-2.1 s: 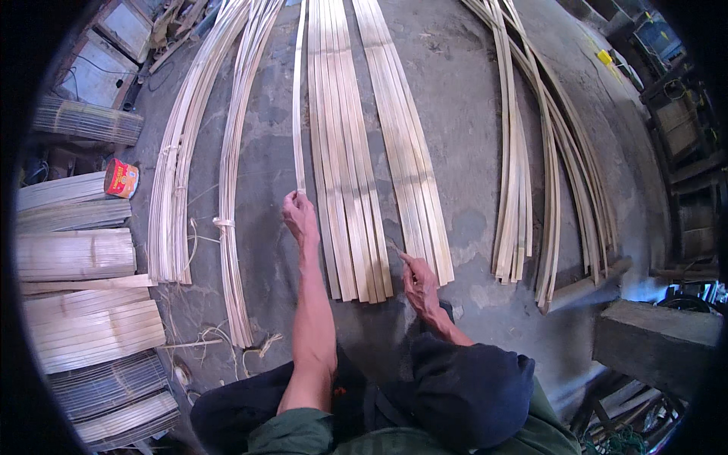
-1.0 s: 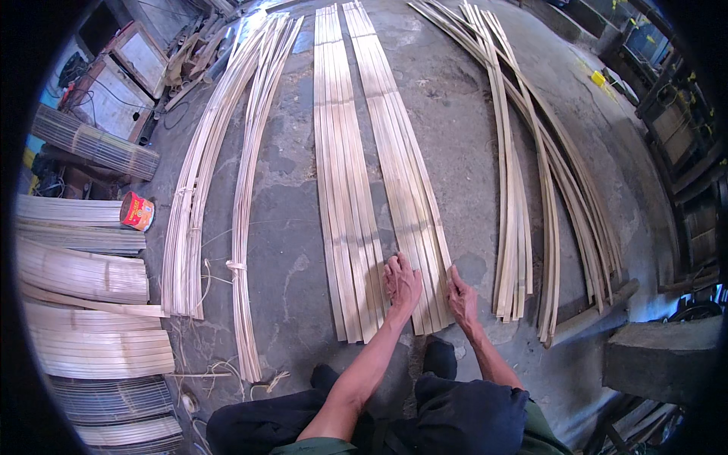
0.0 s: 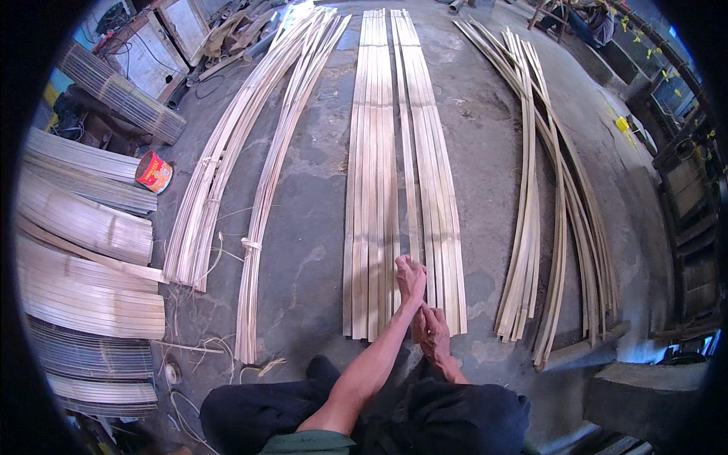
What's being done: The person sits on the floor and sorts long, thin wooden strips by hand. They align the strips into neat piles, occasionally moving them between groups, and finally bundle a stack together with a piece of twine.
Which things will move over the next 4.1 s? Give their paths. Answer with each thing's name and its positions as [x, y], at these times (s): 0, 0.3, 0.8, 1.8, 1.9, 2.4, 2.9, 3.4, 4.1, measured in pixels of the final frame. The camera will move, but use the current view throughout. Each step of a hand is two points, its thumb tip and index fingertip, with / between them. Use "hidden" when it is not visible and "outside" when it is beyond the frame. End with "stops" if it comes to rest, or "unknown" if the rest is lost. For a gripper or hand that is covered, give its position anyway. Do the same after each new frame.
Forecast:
long thin bamboo strip: [406, 148] [384, 132] [340, 147] [344, 171] [343, 175] [340, 164] [387, 139] [410, 147] [405, 171]
left hand: [415, 261]/[411, 259] [389, 239]/[375, 230] [340, 247]/[331, 238] [345, 253]/[337, 243] [345, 254]/[337, 244] [339, 250]/[335, 249] [394, 237]/[397, 237] [402, 262]/[398, 244] [397, 269]/[392, 248]
right hand: [421, 317]/[423, 303] [424, 317]/[426, 304] [415, 322]/[413, 313] [412, 324]/[409, 316] [412, 324]/[408, 315] [409, 325]/[407, 317] [407, 304]/[408, 287] stops

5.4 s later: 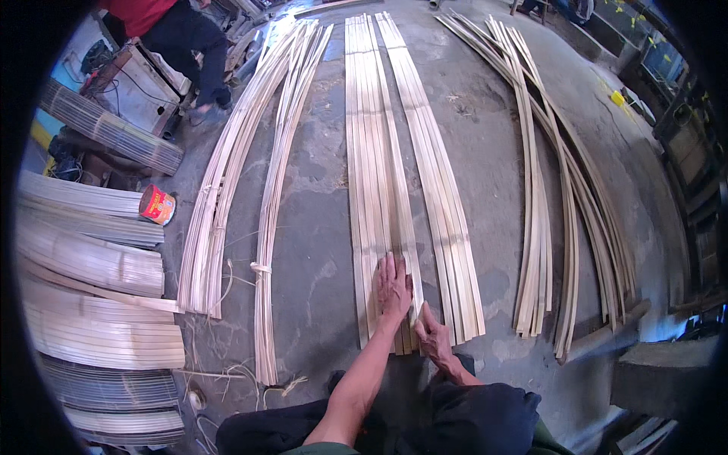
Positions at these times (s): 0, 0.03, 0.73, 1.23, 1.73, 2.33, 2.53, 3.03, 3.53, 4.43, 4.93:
long thin bamboo strip: [397, 157] [397, 154] [404, 152] [403, 169] [404, 172] [411, 188] [409, 190] [410, 182] [410, 182] [410, 182] hidden
long thin bamboo strip: hidden hidden hidden hidden hidden hidden [423, 179] [427, 185] [421, 164] [412, 186] [416, 157]
long thin bamboo strip: hidden hidden hidden hidden hidden hidden hidden hidden hidden [454, 185] [453, 169]
left hand: [408, 277]/[399, 256] [409, 277]/[400, 256] [412, 278]/[402, 257] [411, 275]/[404, 256] [412, 275]/[408, 255] [417, 275]/[408, 254] [416, 275]/[404, 253] [413, 276]/[407, 254] [416, 278]/[412, 257] [421, 279]/[417, 258] [430, 281]/[423, 259]
right hand: [419, 322]/[428, 301] [420, 322]/[428, 301] [422, 318]/[431, 296] [420, 319]/[429, 297] [422, 320]/[430, 298] [420, 319]/[429, 297] [420, 320]/[428, 299] [443, 315]/[448, 297] [444, 310]/[449, 292] [428, 313]/[432, 294] [474, 299]/[483, 284]

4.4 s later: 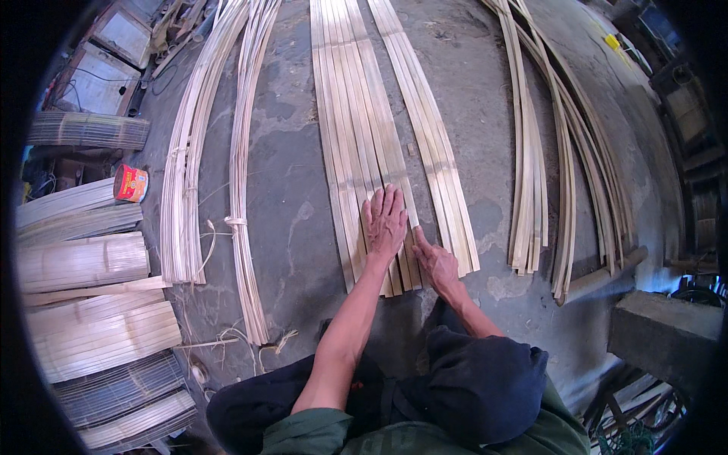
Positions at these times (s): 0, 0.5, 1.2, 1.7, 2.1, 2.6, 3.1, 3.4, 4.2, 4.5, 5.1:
long thin bamboo strip: [389, 114] [394, 81] stops
long thin bamboo strip: [436, 111] [434, 95] [571, 85] [567, 91] [604, 69] [604, 95] [598, 106] [591, 107] hidden hidden hidden
long thin bamboo strip: hidden hidden hidden hidden hidden hidden hidden [427, 86] [430, 93] [444, 82] [584, 72]
left hand: [406, 213]/[400, 191] [416, 215]/[406, 192] [440, 225]/[431, 204] [438, 223]/[433, 203] [438, 218]/[431, 204] [430, 215]/[423, 197] [434, 218]/[427, 201] [438, 219]/[430, 202] [439, 213]/[428, 201] [446, 214]/[426, 198] [442, 214]/[419, 196]
right hand: [416, 250]/[419, 229] [465, 233]/[474, 217] [557, 224]/[564, 211] [574, 225]/[580, 218] [625, 213]/[633, 204] [642, 209]/[644, 201] [641, 218]/[642, 212] [623, 225]/[625, 218] [453, 218]/[459, 211] [487, 205]/[484, 205] [572, 221]/[582, 209]

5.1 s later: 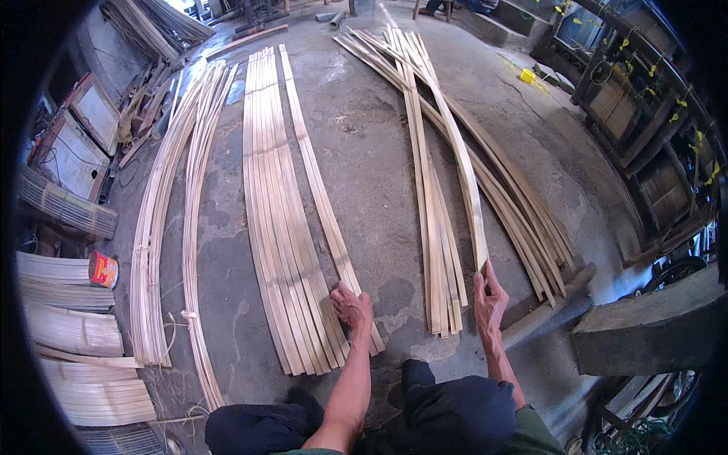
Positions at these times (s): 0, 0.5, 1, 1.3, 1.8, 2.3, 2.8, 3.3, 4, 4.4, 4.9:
long thin bamboo strip: [454, 134] [465, 159] [466, 169] [466, 169] [466, 169] [466, 169] hidden hidden hidden hidden hidden
long thin bamboo strip: [317, 180] [317, 180] [338, 186] [351, 176] [460, 137] [486, 166] [497, 169] hidden hidden hidden hidden
long thin bamboo strip: [312, 181] [312, 181] [334, 189] [332, 184] [333, 177] [341, 176] [347, 177] [381, 139] [426, 173] stops
left hand: [364, 297]/[340, 285] [362, 295]/[334, 278] [377, 287]/[374, 286] [386, 291]/[383, 290] [381, 295]/[379, 295] [379, 296]/[376, 295] [380, 284]/[381, 287] [412, 273]/[414, 275] [344, 291]/[331, 284] [335, 302]/[319, 292] [341, 298]/[332, 288]
right hand: [480, 277]/[492, 261] [491, 287]/[500, 276] [419, 304]/[420, 300] [416, 293]/[412, 301] [514, 252]/[517, 244] [543, 262]/[546, 254] [550, 268]/[556, 259] [423, 322]/[423, 304] [442, 297]/[452, 280] [441, 299]/[449, 284] [407, 321]/[408, 304]

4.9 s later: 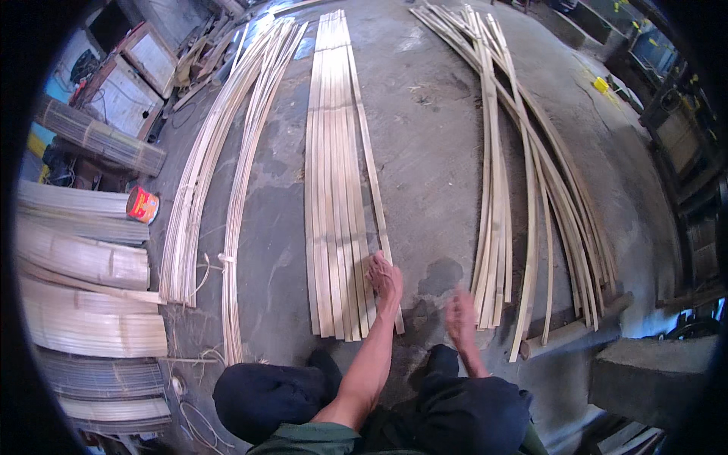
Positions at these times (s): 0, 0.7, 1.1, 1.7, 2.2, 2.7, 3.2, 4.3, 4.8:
long thin bamboo strip: hidden hidden hidden hidden hidden [352, 154] [345, 152] [495, 127] [491, 158]
long thin bamboo strip: [369, 154] [426, 102] [510, 109] [562, 145] [558, 143] hidden hidden hidden hidden
left hand: [383, 267]/[376, 256] [423, 246]/[420, 241] [401, 253]/[402, 250] [384, 263]/[385, 259] [372, 270]/[364, 261] [374, 264]/[360, 257] [379, 260]/[363, 258] [360, 273]/[353, 260] [363, 267]/[353, 255]
right hand: [444, 303]/[450, 286] [472, 261]/[473, 251] [551, 261]/[558, 251] [607, 240]/[609, 233] [602, 244]/[610, 240] [395, 294]/[393, 289] [373, 290]/[378, 288] [486, 270]/[501, 253] [481, 276]/[493, 263]

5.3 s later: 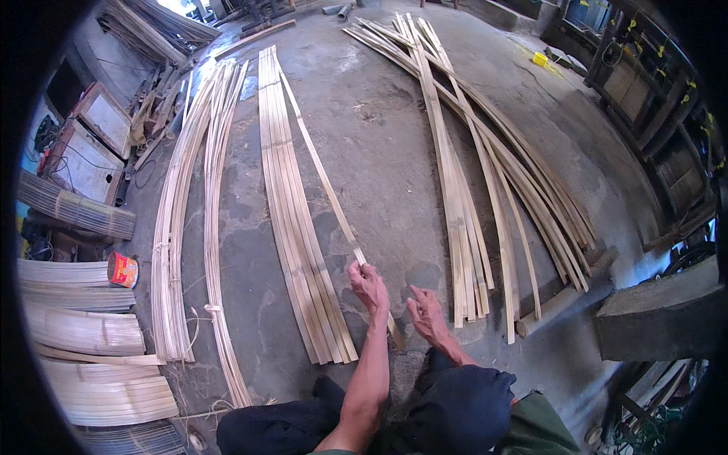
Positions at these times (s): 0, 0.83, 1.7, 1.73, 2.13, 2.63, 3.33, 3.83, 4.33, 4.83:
long thin bamboo strip: [317, 165] [450, 162] [494, 143] [494, 144] [493, 153] [493, 153] hidden hidden hidden hidden
long thin bamboo strip: [299, 182] [318, 174] [315, 168] [316, 168] [321, 171] [356, 108] [514, 143] [517, 141] [521, 139] [517, 153]
left hand: [363, 266]/[360, 264] [360, 277]/[358, 273] [360, 276]/[358, 273] [360, 276]/[358, 273] [363, 274]/[369, 275] [423, 251]/[427, 249] [396, 258]/[396, 252] [404, 263]/[404, 259] [407, 270]/[407, 266] [411, 268]/[411, 263]
right hand: [414, 300]/[416, 284] [454, 271]/[463, 256] [503, 264]/[512, 252] [504, 265]/[513, 253] [510, 277]/[520, 264] [441, 295]/[435, 285] [563, 258]/[566, 249] [568, 260]/[573, 252] stops

